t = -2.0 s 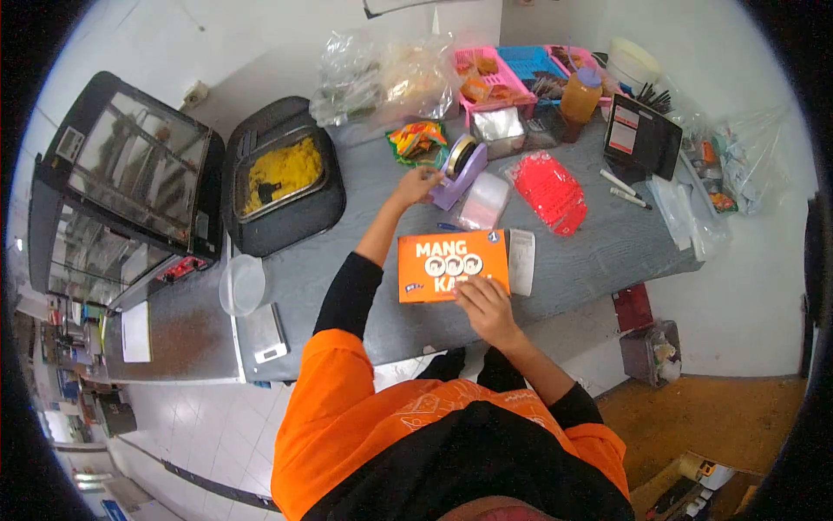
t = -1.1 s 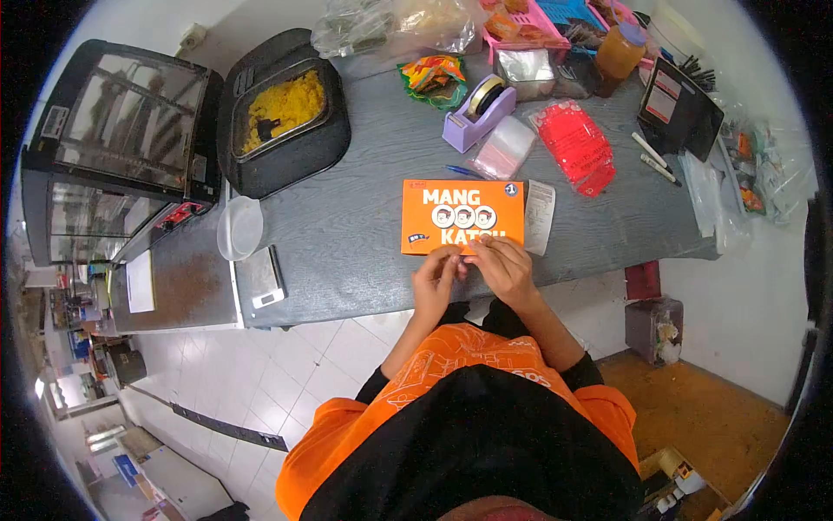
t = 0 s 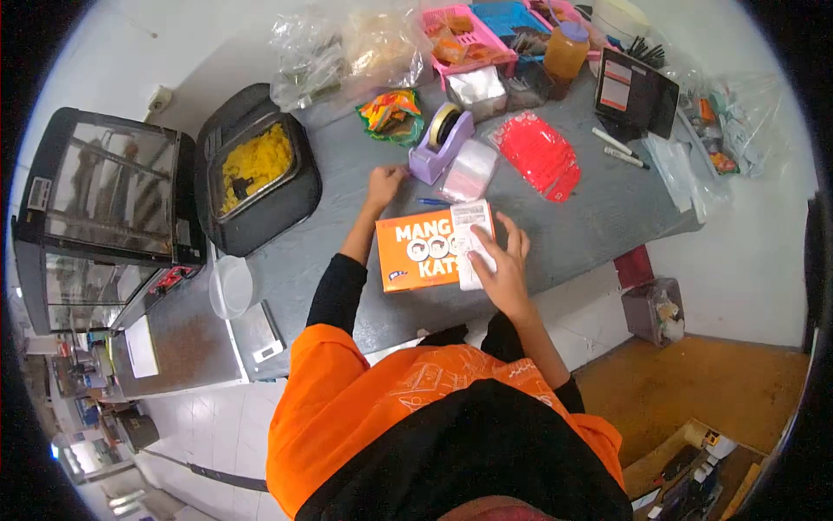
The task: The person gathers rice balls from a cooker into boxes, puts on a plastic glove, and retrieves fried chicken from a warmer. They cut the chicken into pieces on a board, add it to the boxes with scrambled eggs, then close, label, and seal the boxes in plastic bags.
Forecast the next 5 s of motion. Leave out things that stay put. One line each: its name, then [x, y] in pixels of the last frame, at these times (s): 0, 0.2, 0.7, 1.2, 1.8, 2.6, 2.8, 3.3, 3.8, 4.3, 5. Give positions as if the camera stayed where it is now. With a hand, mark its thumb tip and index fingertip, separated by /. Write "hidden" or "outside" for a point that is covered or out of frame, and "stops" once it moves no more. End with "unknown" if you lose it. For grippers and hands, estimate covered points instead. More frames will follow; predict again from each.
orange Mang Katsu box: [435, 249] [435, 249] [436, 255] [437, 251] [528, 249] [641, 180] stops
white paper receipt: [474, 242] [473, 241] [473, 245] [472, 243] [564, 233] [663, 174] stops
clear plastic carrier bag: hidden hidden hidden hidden hidden [704, 197] [702, 196] [722, 197] [730, 194] [732, 199] [776, 220]
left hand: [403, 170]/[407, 174] [427, 182]/[435, 181] [462, 236]/[464, 232] [438, 244]/[425, 191] [493, 280]/[486, 264] [607, 104]/[594, 91] [610, 98]/[596, 89] [722, 213]/[724, 204] [721, 206]/[718, 181] [733, 199]/[729, 187] [766, 221]/[757, 190]
right hand: [474, 256]/[479, 229] [472, 256]/[479, 225] [471, 257]/[478, 226] [471, 255]/[483, 221] [575, 234]/[569, 221] [711, 203]/[713, 193] [708, 200]/[708, 191] [723, 195]/[723, 185] [742, 182]/[741, 184] [739, 188]/[737, 187] [802, 181]/[798, 183]

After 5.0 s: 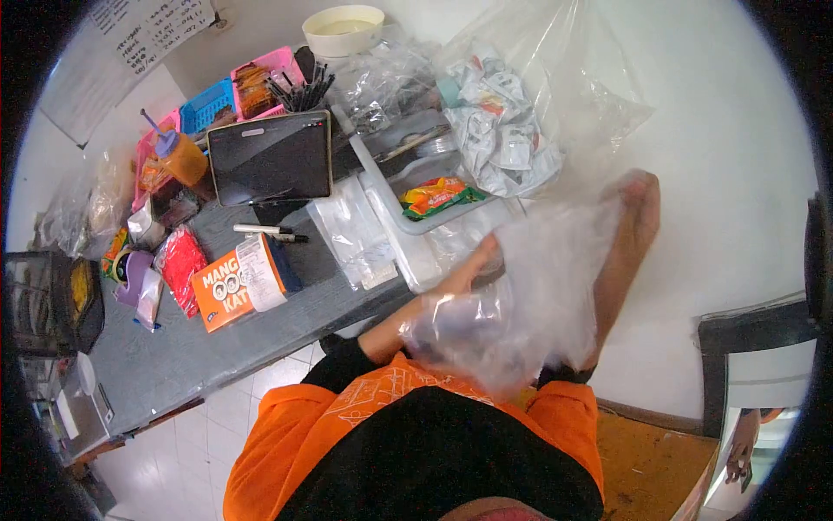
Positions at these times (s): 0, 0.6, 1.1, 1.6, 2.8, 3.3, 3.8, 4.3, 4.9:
clear plastic carrier bag: [521, 297] [400, 270] [249, 358] [220, 391] [265, 395] [315, 325] [263, 330] [276, 322] [243, 322]
left hand: [504, 297]/[497, 230] [395, 333]/[380, 285] [265, 368]/[223, 356] [186, 401]/[175, 384] [227, 443]/[227, 424] [282, 307]/[288, 301] [209, 365]/[217, 349] [263, 357]/[264, 346] [128, 218]/[130, 217]
right hand: [632, 177]/[623, 185] [427, 185]/[445, 155] [261, 342]/[269, 341] [407, 115]/[434, 95] [311, 335]/[336, 349] [293, 340]/[291, 328] [305, 350]/[286, 295] [306, 335]/[279, 295] [126, 263]/[128, 258]

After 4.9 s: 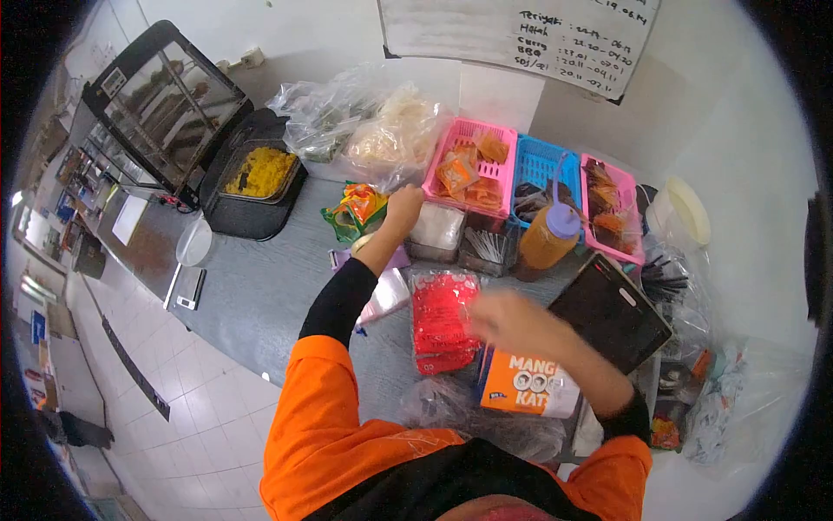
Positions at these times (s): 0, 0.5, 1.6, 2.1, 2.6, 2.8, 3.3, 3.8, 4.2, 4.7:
orange Mang Katsu box: [527, 384] [527, 384] [527, 384] [527, 384] [527, 384] [527, 384] [541, 409] [510, 434] [524, 452] [524, 452]
white paper receipt: [564, 395] [564, 395] [564, 395] [564, 395] [564, 395] [564, 395] [586, 421] [546, 444] [563, 465] [563, 465]
clear plastic carrier bag: [479, 417] [479, 417] [482, 425] [499, 433] [515, 455] [515, 455] [515, 455] [515, 455] [518, 456] [533, 457]
small clear plastic pouch: hidden [485, 130] [473, 436] [485, 438] hidden hidden hidden hidden hidden hidden
left hand: [415, 200]/[416, 200] [423, 193]/[420, 189] [456, 431]/[468, 417] [463, 448]/[471, 431] [509, 467]/[512, 454] [505, 363]/[493, 341] [499, 404]/[501, 389] [458, 438]/[448, 407] [449, 462]/[454, 455] [471, 435]/[478, 424]
right hand: [471, 331]/[468, 319] [492, 151]/[492, 141] [489, 439]/[485, 425] [496, 439]/[504, 434] [540, 489]/[546, 460] [594, 392]/[592, 377] [598, 407]/[594, 373] [553, 438]/[552, 418] [560, 453]/[560, 441] [590, 414]/[593, 405]

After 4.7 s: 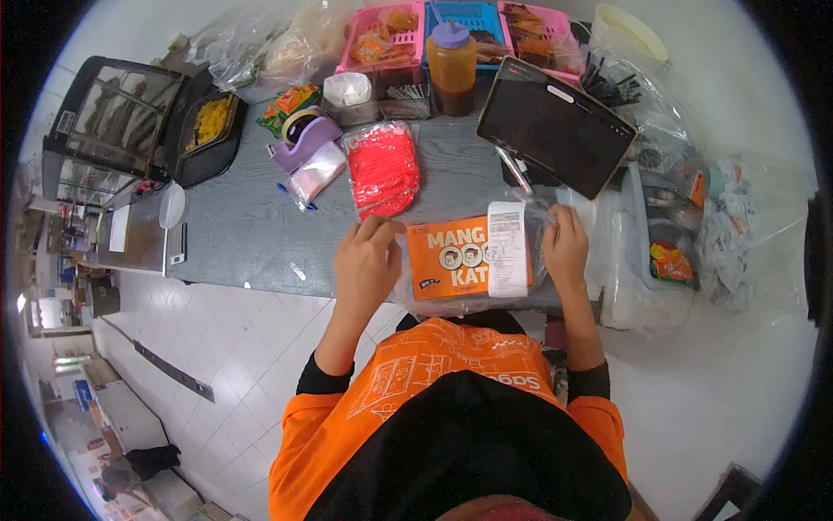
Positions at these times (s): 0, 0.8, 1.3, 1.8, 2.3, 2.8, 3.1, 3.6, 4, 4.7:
orange Mang Katsu box: [469, 258] [463, 258] [472, 259] [485, 280] [465, 304] [469, 260] [475, 218] [487, 258] [412, 249] [385, 230]
white paper receipt: [506, 249] [515, 271] [518, 270] [524, 268] [506, 241] [477, 200] [477, 192] [529, 252] [384, 225] [363, 213]
clear plastic carrier bag: [471, 263] [472, 270] [479, 278] [493, 282] [468, 301] [468, 250] [476, 226] [473, 282] [420, 254] [366, 225]
left hand: [395, 250]/[400, 235] [523, 286]/[529, 217] [516, 270]/[530, 232] [375, 344]/[385, 312] [404, 174]/[411, 156] [395, 223]/[406, 192] [462, 223]/[453, 195] [465, 262]/[464, 257] [427, 252]/[429, 237] [402, 260]/[406, 239]
right hand: [552, 221]/[552, 209] [545, 310]/[536, 273] [571, 218]/[537, 227] [582, 158]/[571, 174] [454, 258]/[426, 217] [483, 203]/[466, 168] [403, 260]/[393, 242] [507, 273]/[487, 276] [493, 224]/[491, 234] [408, 81]/[408, 82]

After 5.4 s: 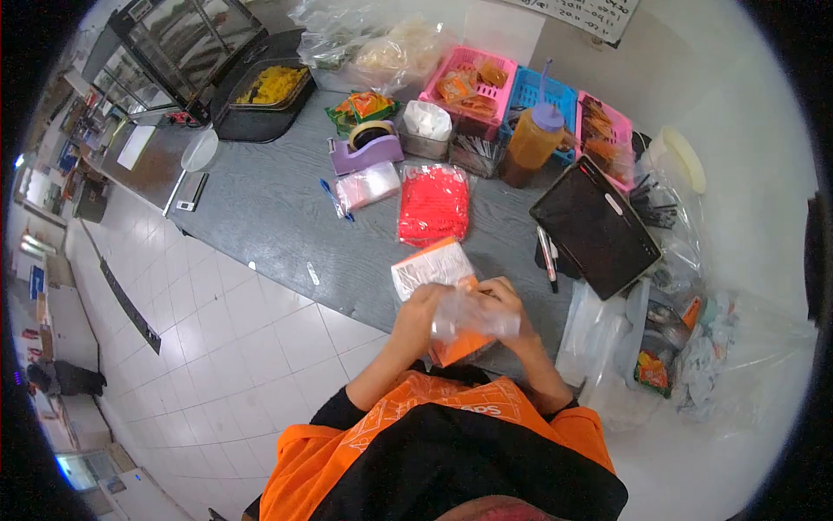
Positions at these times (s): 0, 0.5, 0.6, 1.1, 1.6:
left hand: [447, 311]/[451, 295] [441, 291]/[437, 270] [438, 294]/[434, 275] stops
right hand: [477, 310]/[469, 299] [459, 318]/[453, 305] stops

